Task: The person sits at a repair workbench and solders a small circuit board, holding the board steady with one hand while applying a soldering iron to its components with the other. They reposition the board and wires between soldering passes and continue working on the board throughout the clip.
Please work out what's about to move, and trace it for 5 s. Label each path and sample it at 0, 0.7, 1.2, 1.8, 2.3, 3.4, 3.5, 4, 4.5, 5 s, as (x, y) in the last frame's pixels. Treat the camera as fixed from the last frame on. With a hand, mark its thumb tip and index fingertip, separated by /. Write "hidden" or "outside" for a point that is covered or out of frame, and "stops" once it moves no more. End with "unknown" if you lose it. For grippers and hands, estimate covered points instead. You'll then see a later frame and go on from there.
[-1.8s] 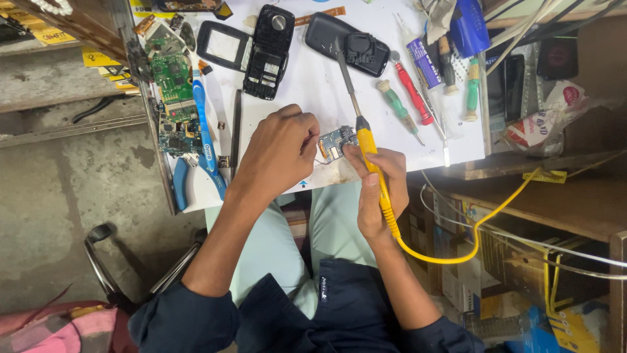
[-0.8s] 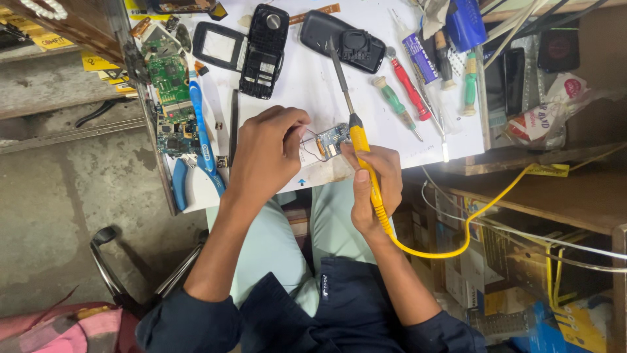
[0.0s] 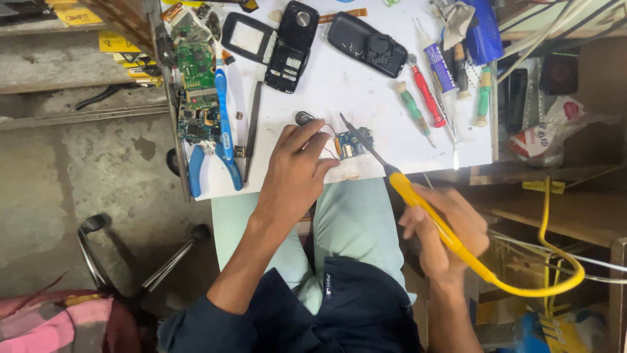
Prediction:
yellow soldering iron: (410, 195) (407, 209) (404, 207) (403, 207) (403, 210) (415, 209) (415, 209) (410, 211) stops
right hand: (421, 204)/(418, 187) (418, 220)/(413, 201) (413, 218)/(411, 195) (410, 218)/(410, 196) (412, 221)/(408, 200) (424, 219)/(422, 202) (424, 219)/(422, 201) (422, 222)/(417, 199) stops

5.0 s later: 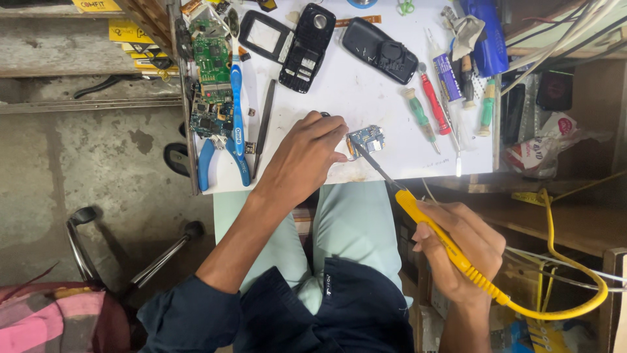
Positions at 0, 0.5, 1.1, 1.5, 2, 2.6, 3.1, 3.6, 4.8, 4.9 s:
yellow soldering iron: (417, 213) (417, 211) (418, 211) (418, 208) (417, 212) (436, 200) (438, 180) (420, 181) (397, 188) (399, 187)
left hand: (341, 160)/(344, 135) (341, 161)/(344, 133) (342, 160)/(344, 131) (342, 159)/(344, 131) (340, 160)/(341, 130) (346, 153)/(341, 125) (338, 158)/(350, 142) (347, 194)/(311, 190) (373, 222)/(361, 188) (374, 215)/(359, 201)
right hand: (426, 223)/(424, 202) (426, 220)/(423, 200) (428, 219)/(425, 199) (429, 219)/(425, 198) (426, 220)/(423, 200) (447, 212)/(443, 193) (456, 214)/(441, 193) (434, 221)/(414, 199) (388, 216)/(388, 210) (390, 215)/(391, 208)

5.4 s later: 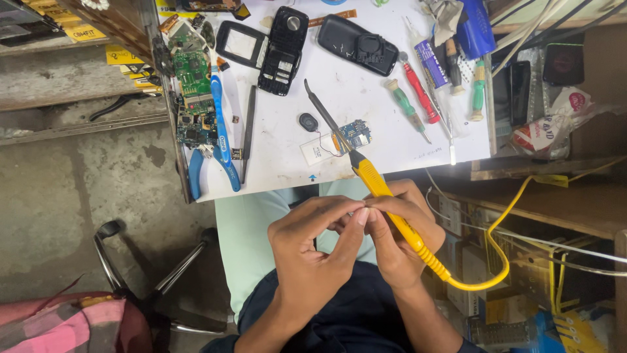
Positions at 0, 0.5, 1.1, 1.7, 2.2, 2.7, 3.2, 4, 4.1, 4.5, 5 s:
yellow soldering iron: (375, 182) (374, 186) (367, 190) (362, 193) (358, 193) (354, 197) (353, 196) (355, 189) stops
short thin wire: (357, 207) (355, 196) (354, 195) (353, 200) (345, 199) (338, 200) (340, 204) (358, 221) (357, 219) (354, 212) (350, 240)
left hand: (364, 216)/(359, 201) (362, 216)/(356, 206) (359, 215)/(361, 201) (356, 221)/(354, 208) (354, 218)/(355, 207) (353, 219)/(352, 207) (349, 217)/(340, 211) (354, 232)/(347, 217) (352, 235)/(350, 218) (355, 224)/(357, 213) (341, 221)/(345, 218)
right hand: (368, 209)/(370, 201) (363, 211)/(369, 204) (360, 212)/(365, 206) (358, 215)/(365, 210) (360, 217)/(362, 210) (356, 220)/(358, 211) (360, 216)/(361, 211) (375, 208)/(366, 202) (368, 209)/(362, 205) (365, 213)/(357, 211) (374, 213)/(359, 207)

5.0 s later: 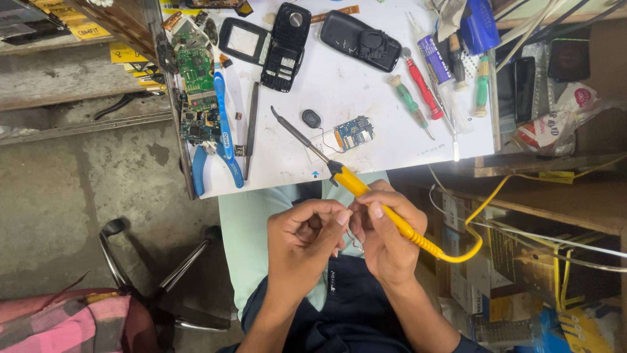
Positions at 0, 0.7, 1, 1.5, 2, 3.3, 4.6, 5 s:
yellow soldering iron: (355, 185) (354, 191) (354, 191) (350, 192) (354, 168) (356, 118) (364, 111) (423, 131)
short thin wire: (353, 235) (355, 239) (354, 235) (352, 233) (356, 197) (357, 144) (344, 139) (323, 118)
left hand: (344, 217)/(348, 213) (350, 220)/(352, 220) (348, 216)/(349, 211) (348, 211)/(347, 216) (354, 186)/(354, 196) (352, 134)/(352, 138) (341, 123)/(341, 124) (314, 117)/(314, 119)
right hand: (377, 208)/(361, 202) (360, 216)/(356, 209) (359, 213)/(357, 206) (356, 211)/(356, 207) (365, 184)/(361, 181) (368, 133)/(364, 130) (377, 133)/(371, 123) (452, 150)/(439, 144)

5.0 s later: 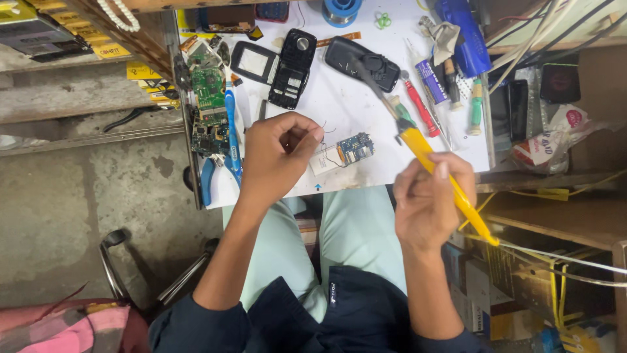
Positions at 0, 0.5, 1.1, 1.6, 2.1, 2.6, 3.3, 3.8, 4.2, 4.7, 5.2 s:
yellow soldering iron: (420, 148) (428, 173) (434, 184) (424, 193) (419, 195) (413, 196) (412, 199) (409, 198) (405, 198) (427, 199) (438, 184)
short thin wire: (326, 134) (332, 162) (330, 166) (331, 168) (331, 169) (332, 169) (332, 170) (333, 167) (332, 168) (332, 168) hidden
left hand: (318, 133)/(318, 135) (320, 167)/(332, 154) (308, 177)/(329, 159) (308, 180)/(329, 160) (308, 180)/(329, 159) (307, 180)/(328, 159) (306, 181)/(328, 159) (307, 181)/(329, 159) (305, 183)/(328, 160) (306, 184)/(328, 162) (324, 190)/(335, 182)
right hand: (447, 166)/(436, 160) (443, 186)/(440, 168) (442, 191)/(446, 185) (428, 201)/(436, 188) (417, 203)/(425, 189) (411, 205)/(418, 192) (407, 207)/(413, 196) (410, 211)/(409, 195) (414, 211)/(400, 194) (426, 199)/(422, 189) (436, 187)/(457, 181)

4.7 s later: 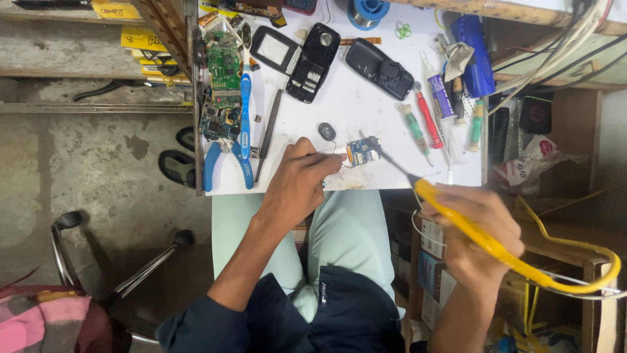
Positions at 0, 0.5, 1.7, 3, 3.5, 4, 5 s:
yellow soldering iron: (443, 206) (451, 192) (438, 130) (481, 191) (459, 194) (438, 195) (426, 191)
left hand: (314, 180)/(341, 160) (334, 188)/(347, 181) (330, 193)/(348, 178) (334, 181)/(343, 175) (332, 179)/(342, 174) (334, 181)/(345, 175) (329, 183)/(343, 175)
right hand: (440, 205)/(440, 195) (449, 195)/(469, 191) (466, 143)/(454, 131) (484, 193)/(479, 175) (448, 190)/(449, 173) (426, 187)/(428, 172) (417, 183)/(418, 171)

